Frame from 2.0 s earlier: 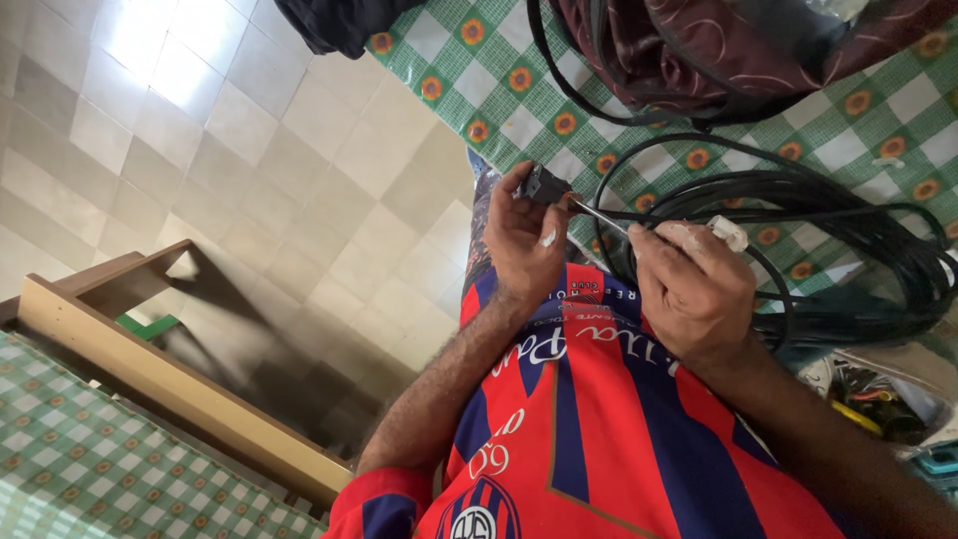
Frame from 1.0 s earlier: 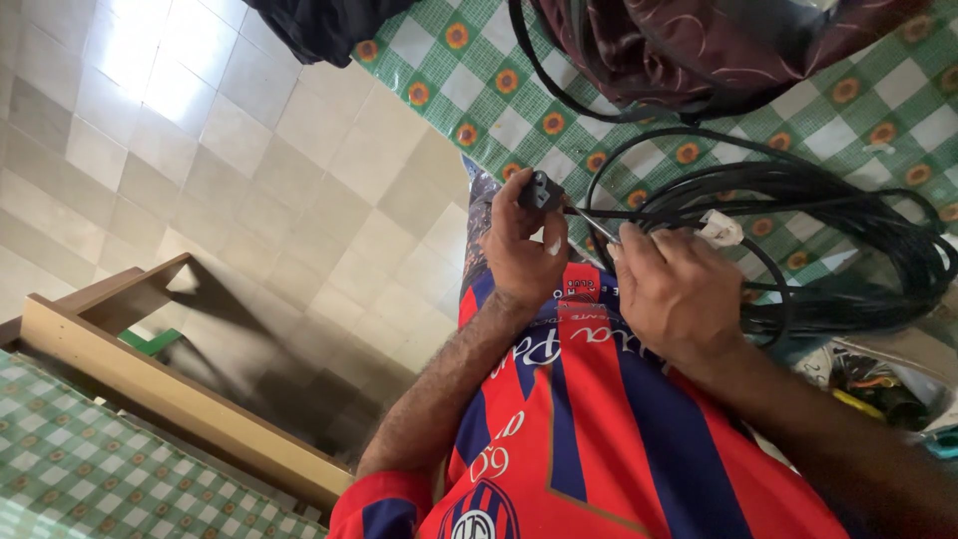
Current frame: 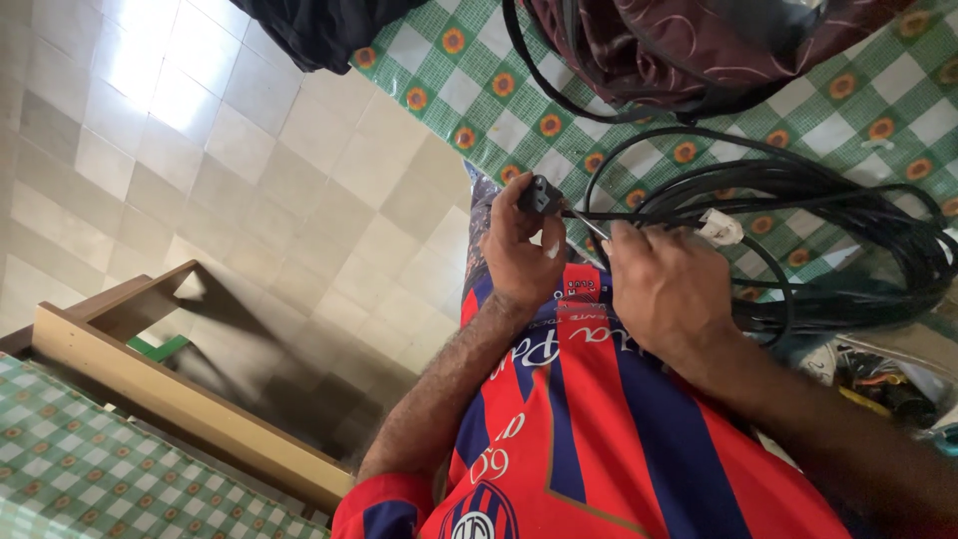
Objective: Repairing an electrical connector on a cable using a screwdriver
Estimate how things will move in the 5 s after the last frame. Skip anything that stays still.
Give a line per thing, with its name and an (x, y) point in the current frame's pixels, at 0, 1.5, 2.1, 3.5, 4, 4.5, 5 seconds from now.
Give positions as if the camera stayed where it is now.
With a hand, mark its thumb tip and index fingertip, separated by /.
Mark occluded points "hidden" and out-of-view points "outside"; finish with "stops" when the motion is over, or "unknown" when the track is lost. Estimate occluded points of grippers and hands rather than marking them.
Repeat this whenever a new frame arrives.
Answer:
tester screwdriver: (603, 237) (596, 241) (582, 184) (599, 185) (594, 188) (574, 216) (579, 206)
left hand: (547, 213)/(524, 178) (553, 215)/(523, 170) (553, 216)/(521, 157) (547, 190)/(539, 156) (554, 198)/(540, 158) (555, 207)/(533, 158) (558, 208)/(542, 158)
right hand: (611, 245)/(626, 243) (602, 255)/(597, 257) (566, 216)/(573, 198) (569, 199)/(573, 178) (570, 205)/(572, 185) (557, 207)/(557, 208) (571, 201)/(570, 207)

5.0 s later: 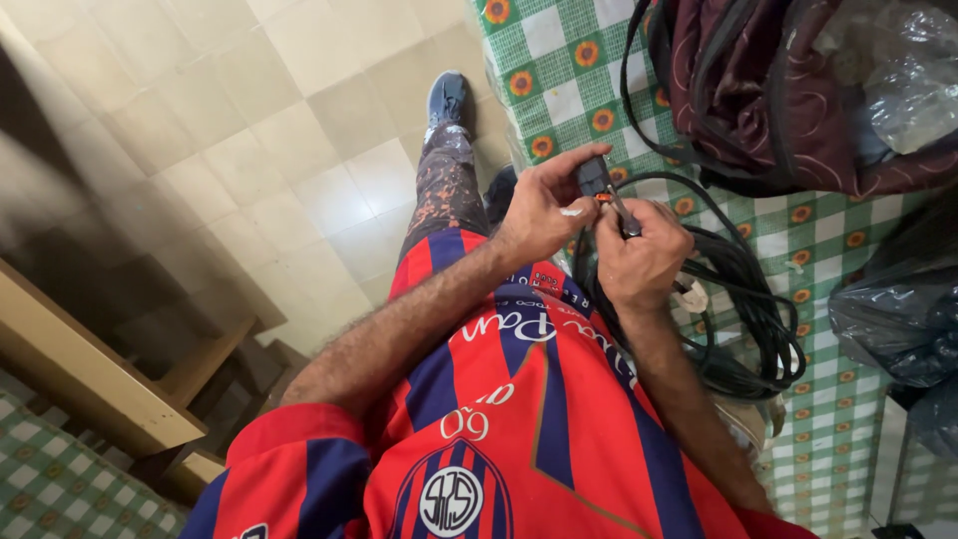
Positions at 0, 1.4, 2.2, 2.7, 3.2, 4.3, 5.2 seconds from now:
black electrical connector on cable: (594, 177) (590, 162) (574, 170) (596, 176) (610, 181) (605, 178) (617, 180)
tester screwdriver: (623, 211) (633, 194) (615, 162) (649, 195) (650, 189) (651, 183) (726, 262)
left hand: (594, 202)/(608, 147) (595, 191)/(597, 127) (581, 198)/(579, 135) (605, 204)/(606, 136) (611, 205)/(614, 136) (614, 202)/(617, 138) (636, 229)/(631, 143)
right hand: (617, 202)/(614, 208) (600, 192)/(605, 193) (609, 162)/(611, 155) (629, 197)/(629, 194) (621, 200)/(626, 206) (620, 201)/(631, 203) (710, 265)/(733, 251)

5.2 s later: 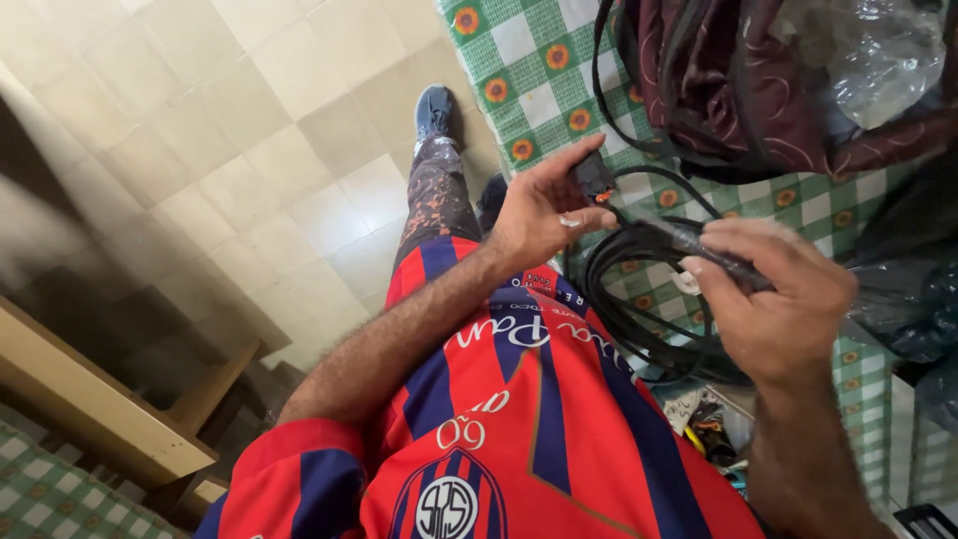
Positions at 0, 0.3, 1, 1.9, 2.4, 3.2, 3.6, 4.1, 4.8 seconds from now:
black electrical connector on cable: (593, 175) (596, 175) (617, 166) (621, 171) (642, 160) stops
tester screwdriver: (700, 247) (714, 231) (663, 203) (648, 208) (667, 211) (659, 203) (681, 210) (693, 206) (770, 230)
left hand: (615, 222)/(603, 138) (597, 195)/(603, 140) (615, 192)/(623, 133) (608, 186)/(617, 159) (633, 197)/(633, 124) stops
right hand: (686, 251)/(706, 235) (721, 234)/(742, 219) (636, 190)/(639, 186) (628, 187)/(624, 199) (641, 183)/(641, 184) (648, 184)/(647, 188) (640, 181)/(645, 188) (647, 194)/(658, 190) (788, 231)/(806, 215)

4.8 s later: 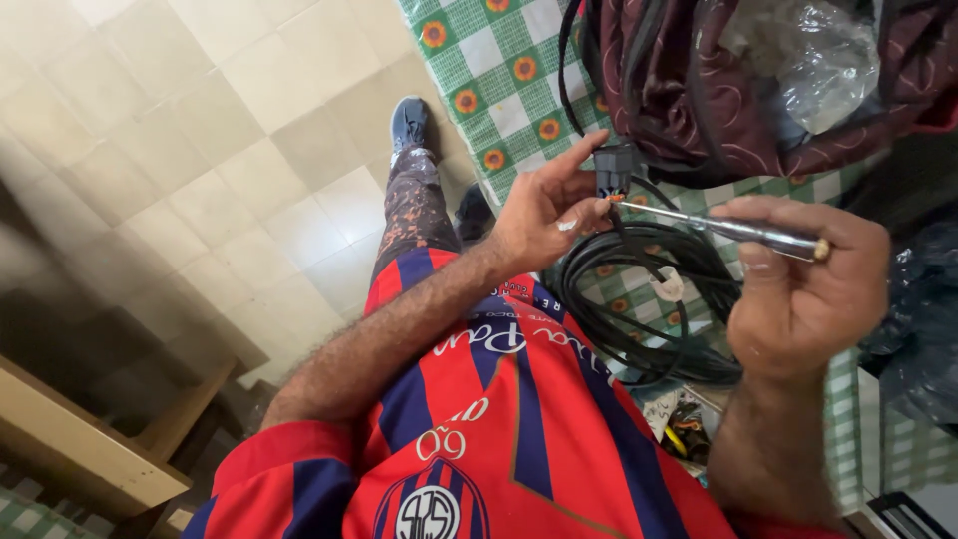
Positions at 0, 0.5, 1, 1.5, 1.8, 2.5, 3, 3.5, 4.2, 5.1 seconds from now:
black electrical connector on cable: (614, 168) (612, 169) (612, 171) (611, 175) (610, 176) (605, 170) (604, 172) (607, 172) (638, 201) (658, 230)
tester screwdriver: (729, 229) (705, 228) (697, 225) (677, 234) (676, 241) (674, 241) (670, 238) (674, 239) (693, 283) (688, 290)
left hand: (607, 201)/(605, 132) (606, 202)/(604, 132) (606, 202)/(606, 134) (605, 207)/(607, 148) (605, 210)/(605, 151) (606, 202)/(603, 147) (600, 203)/(597, 147) (604, 178)/(593, 171) (652, 158)/(650, 183) (689, 184)/(670, 236)
right hand: (746, 229)/(762, 213) (730, 237)/(747, 229) (730, 235)/(739, 230) (695, 248)/(695, 237) (662, 258)/(704, 233) (674, 259)/(690, 219) (639, 256)/(697, 229) (658, 249)/(695, 233) (686, 317)/(720, 278) (721, 318)/(713, 291)

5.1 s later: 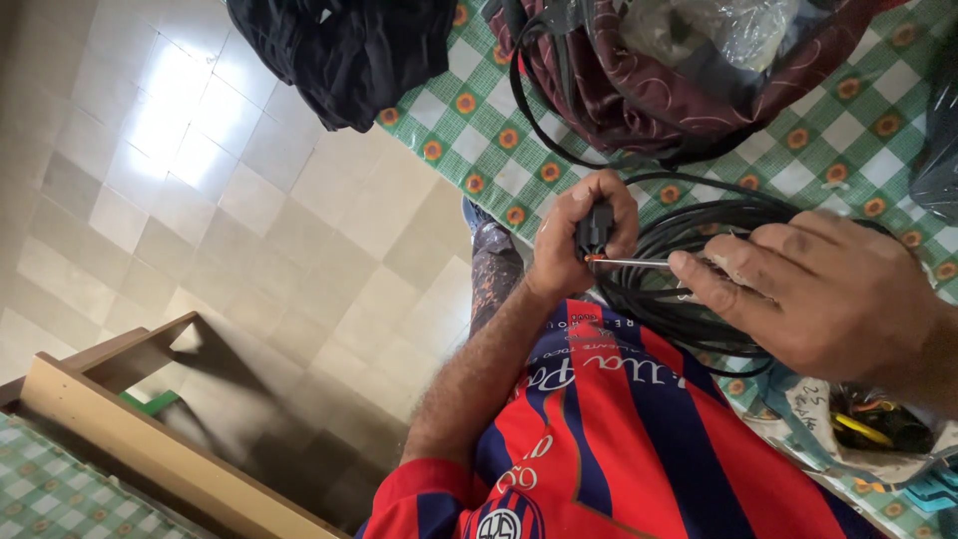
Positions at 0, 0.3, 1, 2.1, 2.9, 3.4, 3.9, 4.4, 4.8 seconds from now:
black electrical connector on cable: (594, 229) (596, 228) (603, 228) (624, 232) (601, 226) (606, 230) (610, 231) (615, 230) (622, 230)
tester screwdriver: (662, 265) (658, 264) (657, 266) (667, 270) (673, 267) (672, 267) (664, 274) (668, 273) (683, 278)
left hand: (590, 187)/(617, 227) (593, 189)/(618, 227) (604, 187)/(624, 228) (619, 195)/(637, 227) (595, 186)/(626, 220) (602, 189)/(626, 224) (608, 192)/(628, 229) (611, 195)/(627, 226) (615, 198)/(631, 229)
right hand: (708, 278)/(682, 258) (704, 286)/(672, 263) (685, 291)/(673, 267) (705, 283)/(701, 280) (690, 285)/(692, 264) (701, 284)/(692, 266) (686, 317)/(687, 275) (696, 296)/(691, 269) (705, 292)/(711, 276)

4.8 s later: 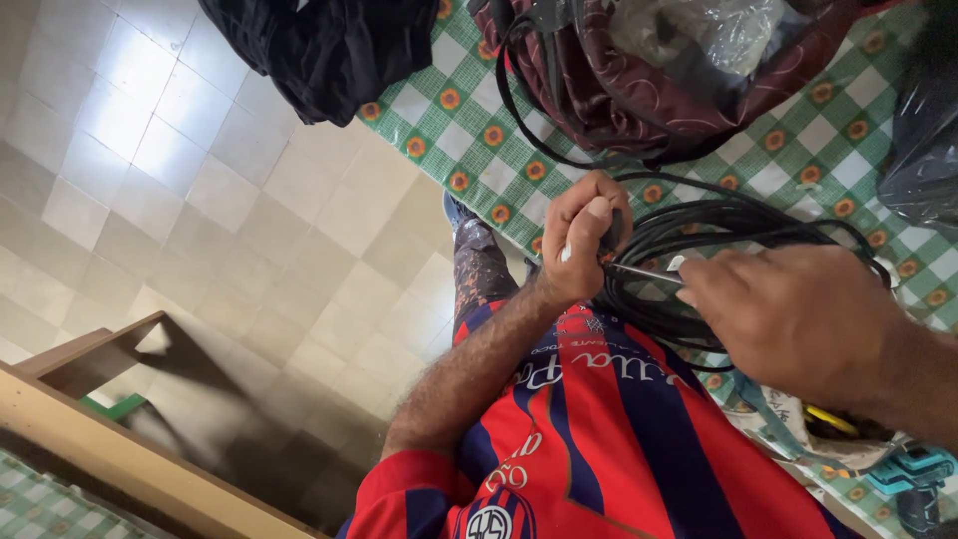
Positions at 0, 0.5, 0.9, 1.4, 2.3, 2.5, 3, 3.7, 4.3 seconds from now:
black electrical connector on cable: (612, 231) (613, 231) (613, 230) (618, 235) (588, 223) (589, 226) (594, 228) (604, 232) (610, 237)
tester screwdriver: (669, 277) (671, 286) (647, 274) (641, 278) (652, 265) (652, 270) (652, 269) (659, 278) (657, 285)
left hand: (606, 198)/(621, 229) (605, 203)/(619, 230) (606, 201)/(618, 231) (610, 209)/(624, 233) (581, 185)/(610, 222) (585, 187)/(612, 220) (592, 189)/(616, 221) (599, 200)/(611, 232) (604, 211)/(621, 233)
right hand: (691, 292)/(696, 276) (678, 307)/(667, 287) (703, 302)/(666, 271) (677, 313)/(653, 267) (688, 283)/(661, 270) (684, 288)/(657, 275) (682, 290)/(660, 277) (680, 302)/(659, 287) (694, 319)/(660, 296)

